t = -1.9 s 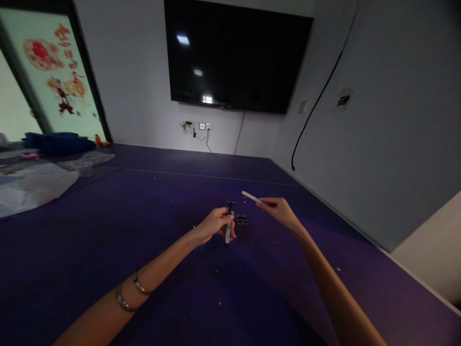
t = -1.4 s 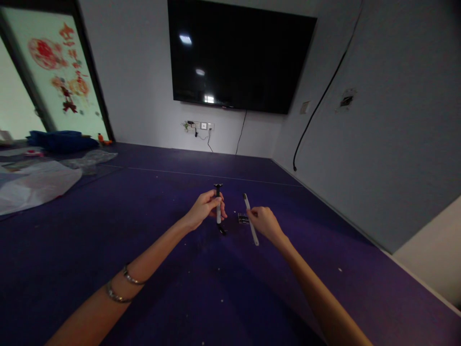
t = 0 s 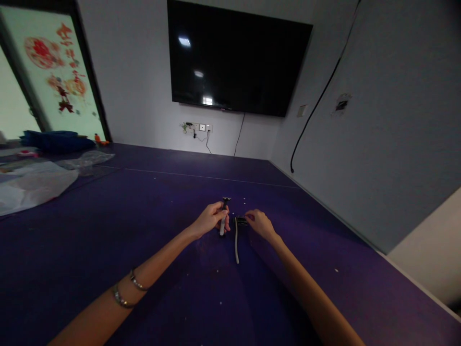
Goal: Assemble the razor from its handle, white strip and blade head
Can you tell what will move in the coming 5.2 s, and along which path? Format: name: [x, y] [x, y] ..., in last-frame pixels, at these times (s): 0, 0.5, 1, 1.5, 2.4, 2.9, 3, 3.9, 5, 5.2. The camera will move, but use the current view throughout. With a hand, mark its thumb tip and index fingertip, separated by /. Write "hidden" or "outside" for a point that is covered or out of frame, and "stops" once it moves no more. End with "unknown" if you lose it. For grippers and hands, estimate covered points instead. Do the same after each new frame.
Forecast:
grey and black razor handle: [223, 220] [224, 221] [224, 221] [224, 222] [232, 224] [232, 224] [232, 224] [231, 230] [222, 212] [230, 218]
razor blade head with green stripe: hidden [241, 217] [244, 212] [245, 208] [235, 206] [233, 208] [233, 208] [233, 213] [224, 191] [230, 201]
left hand: [230, 211]/[228, 213] [230, 212]/[229, 214] [230, 213]/[229, 214] [231, 215]/[230, 215] [240, 230]/[232, 223] [240, 230]/[232, 223] [240, 230]/[231, 224] [241, 231]/[232, 225] [226, 203]/[230, 203] [218, 202]/[219, 202]
right hand: [247, 217]/[245, 216] [243, 219]/[240, 219] [247, 214]/[244, 212] [250, 214]/[243, 209] [241, 209]/[235, 207] [240, 211]/[234, 209] [240, 210]/[234, 209] [241, 213]/[235, 215] [222, 217]/[223, 224] [229, 220]/[233, 231]

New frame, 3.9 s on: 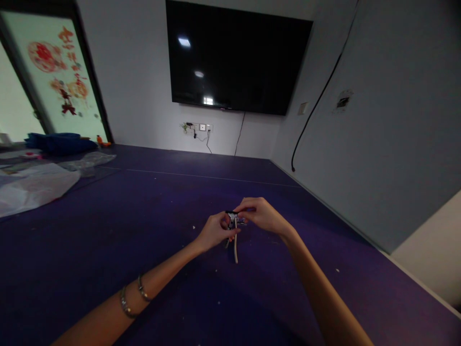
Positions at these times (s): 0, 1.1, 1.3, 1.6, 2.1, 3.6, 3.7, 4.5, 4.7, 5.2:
grey and black razor handle: [230, 230] [221, 212] [229, 218] [229, 232] stops
razor blade head with green stripe: [231, 212] [222, 191] [229, 200] [231, 216] [230, 219] hidden hidden hidden hidden hidden
black razor blade head: hidden [220, 232] [220, 232] [220, 232] [220, 232] [225, 210] [225, 210] [231, 211] [231, 212] [243, 210]
left hand: [240, 231]/[231, 225] [224, 202]/[229, 203] [217, 202]/[218, 202] [215, 210]/[216, 206] [215, 223]/[219, 219] [227, 217]/[227, 203] [227, 217]/[227, 202] [225, 214]/[230, 211] [225, 214]/[230, 212] [235, 220]/[236, 205]
right hand: [240, 213]/[233, 214] [221, 216]/[222, 224] [228, 220]/[232, 230] [229, 231]/[230, 234] [228, 232]/[230, 234] [229, 216]/[228, 211] [229, 216]/[228, 212] [237, 212]/[235, 212] [237, 213]/[235, 212] [248, 210]/[246, 210]

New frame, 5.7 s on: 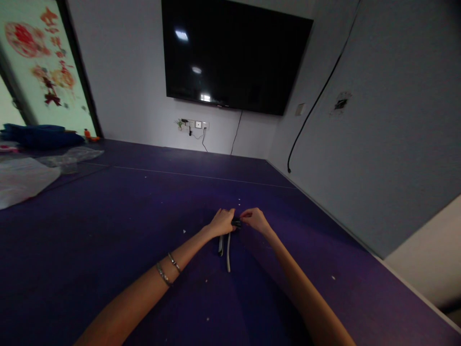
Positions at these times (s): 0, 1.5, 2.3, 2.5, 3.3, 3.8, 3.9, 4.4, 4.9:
grey and black razor handle: [221, 243] [221, 243] [221, 243] [221, 251] [222, 237] [223, 228] [224, 230] [258, 237] [287, 242]
razor blade head with green stripe: hidden hidden hidden hidden [223, 222] [225, 209] [227, 208] [257, 215] [278, 226]
left hand: [235, 228]/[236, 212] [235, 228]/[236, 213] [230, 216]/[229, 215] [228, 235]/[223, 236] [224, 242]/[220, 244] [224, 234]/[219, 239] [225, 236]/[221, 240] [230, 249]/[224, 253] [233, 246]/[226, 245]
right hand: [243, 219]/[239, 218] [247, 217]/[243, 215] [250, 219]/[247, 215] [250, 219]/[246, 215] [250, 220]/[246, 215] [237, 216]/[235, 216] [229, 221]/[227, 222] [255, 229]/[253, 230] [287, 237]/[285, 238]

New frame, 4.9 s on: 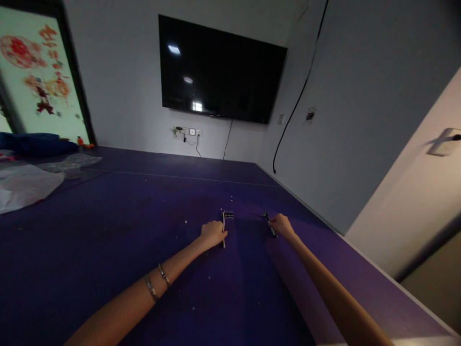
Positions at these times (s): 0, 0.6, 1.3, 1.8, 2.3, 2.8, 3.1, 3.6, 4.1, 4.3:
long white curved strip: [223, 229] [225, 226] [248, 219] [282, 226] stops
clear blade cartridge tray: [229, 214] [229, 214] [229, 214] [228, 214] [228, 214] [228, 214] [233, 217] [234, 227] [287, 221] [289, 226]
left hand: [227, 231]/[221, 232] [225, 229]/[222, 233] [239, 224]/[233, 226] [227, 218]/[225, 211] [227, 218]/[227, 211] [227, 217]/[228, 210] [232, 221]/[233, 210] [230, 236]/[230, 220] [206, 228]/[207, 222] [206, 228]/[207, 223]
right hand: [271, 225]/[270, 225] [259, 219]/[258, 218] [247, 214]/[244, 216] [281, 224]/[280, 227] [281, 226]/[279, 227] [280, 217]/[279, 220] [255, 221]/[253, 211] [237, 236]/[233, 223] [291, 226]/[285, 217] [293, 230]/[288, 221]

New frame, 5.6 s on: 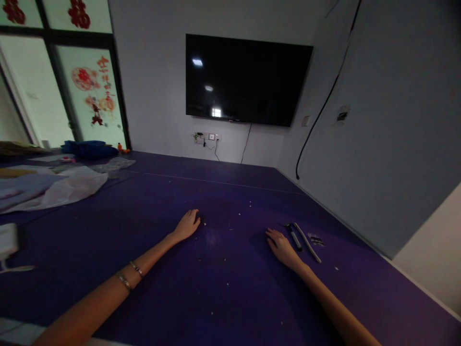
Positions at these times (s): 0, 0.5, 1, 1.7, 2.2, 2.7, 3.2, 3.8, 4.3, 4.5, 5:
grey and black razor handle: [295, 238] [295, 238] [295, 238] [295, 238] [293, 234] [293, 235] [268, 220] [246, 220] [226, 224] stops
razor blade head with green stripe: [288, 226] [288, 226] [288, 226] [288, 226] [289, 225] [289, 225] [261, 208] [242, 213] [234, 213] [231, 213] [225, 214]
left hand: [199, 218]/[200, 212] [200, 223]/[200, 215] [199, 225]/[199, 219] [199, 225]/[199, 218] [199, 224]/[199, 219] [199, 224]/[200, 220] [241, 224]/[243, 227] [250, 221]/[247, 232] [227, 219]/[226, 221] [227, 221]/[225, 221] [228, 222]/[221, 224]

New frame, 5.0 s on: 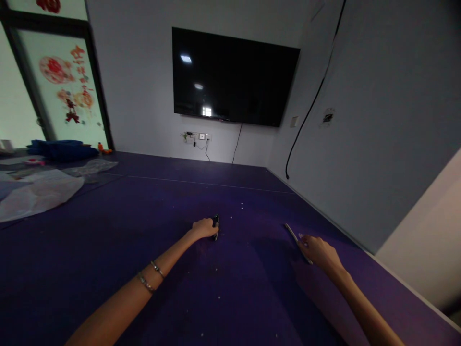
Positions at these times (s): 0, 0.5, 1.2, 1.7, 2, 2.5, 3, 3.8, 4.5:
long white curved strip: [298, 243] [296, 241] [234, 233] [231, 232] stops
clear blade cartridge tray: [307, 240] [307, 240] [307, 240] [307, 240] [307, 240] [308, 240] [310, 239] [257, 223] [241, 227]
left hand: [219, 227]/[212, 229] [218, 232]/[214, 235] [219, 231]/[215, 235] [220, 228]/[215, 233] [211, 218]/[208, 222] [207, 222]/[203, 217] stops
right hand: [299, 242]/[301, 244] [297, 245]/[301, 251] [234, 233]/[237, 238] unknown

